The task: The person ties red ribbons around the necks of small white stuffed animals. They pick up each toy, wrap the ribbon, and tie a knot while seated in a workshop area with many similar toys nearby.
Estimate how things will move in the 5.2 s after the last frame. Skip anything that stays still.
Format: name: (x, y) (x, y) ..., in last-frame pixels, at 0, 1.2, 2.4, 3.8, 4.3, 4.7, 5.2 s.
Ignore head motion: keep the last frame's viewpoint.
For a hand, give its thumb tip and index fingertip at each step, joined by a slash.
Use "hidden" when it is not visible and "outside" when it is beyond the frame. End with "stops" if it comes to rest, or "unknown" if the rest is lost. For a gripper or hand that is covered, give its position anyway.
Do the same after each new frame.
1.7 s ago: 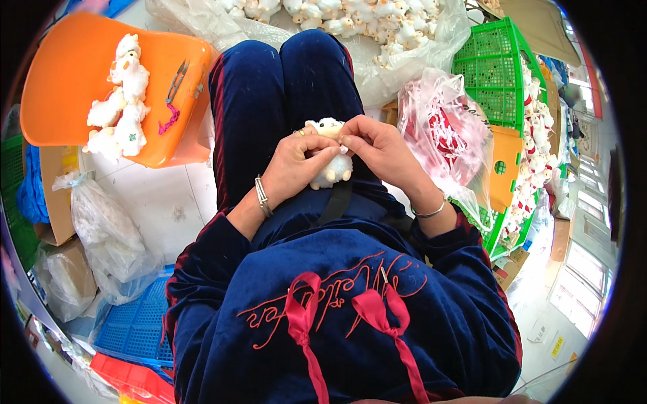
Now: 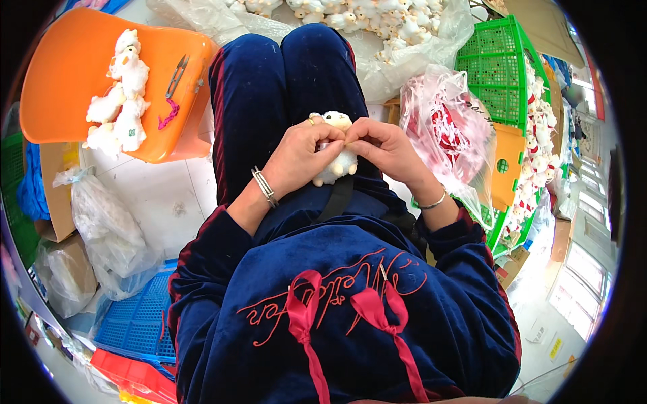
left hand: (341, 146)/(341, 140) (339, 147)/(336, 144) (335, 150)/(333, 147) (327, 153)/(328, 148) (328, 153)/(324, 148) (328, 152)/(330, 146) (330, 155)/(333, 148)
right hand: (350, 147)/(348, 145) (353, 156)/(353, 147) (345, 150)/(349, 144) stops

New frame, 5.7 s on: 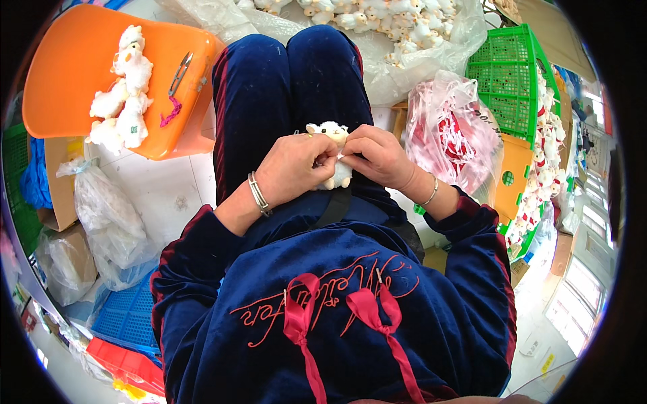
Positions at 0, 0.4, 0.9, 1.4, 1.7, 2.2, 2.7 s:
right hand: (344, 159)/(349, 151) (346, 159)/(349, 153) (359, 156)/(359, 152) (354, 187)/(353, 184) (351, 158)/(349, 150) (345, 158)/(343, 151) (345, 155)/(346, 151)

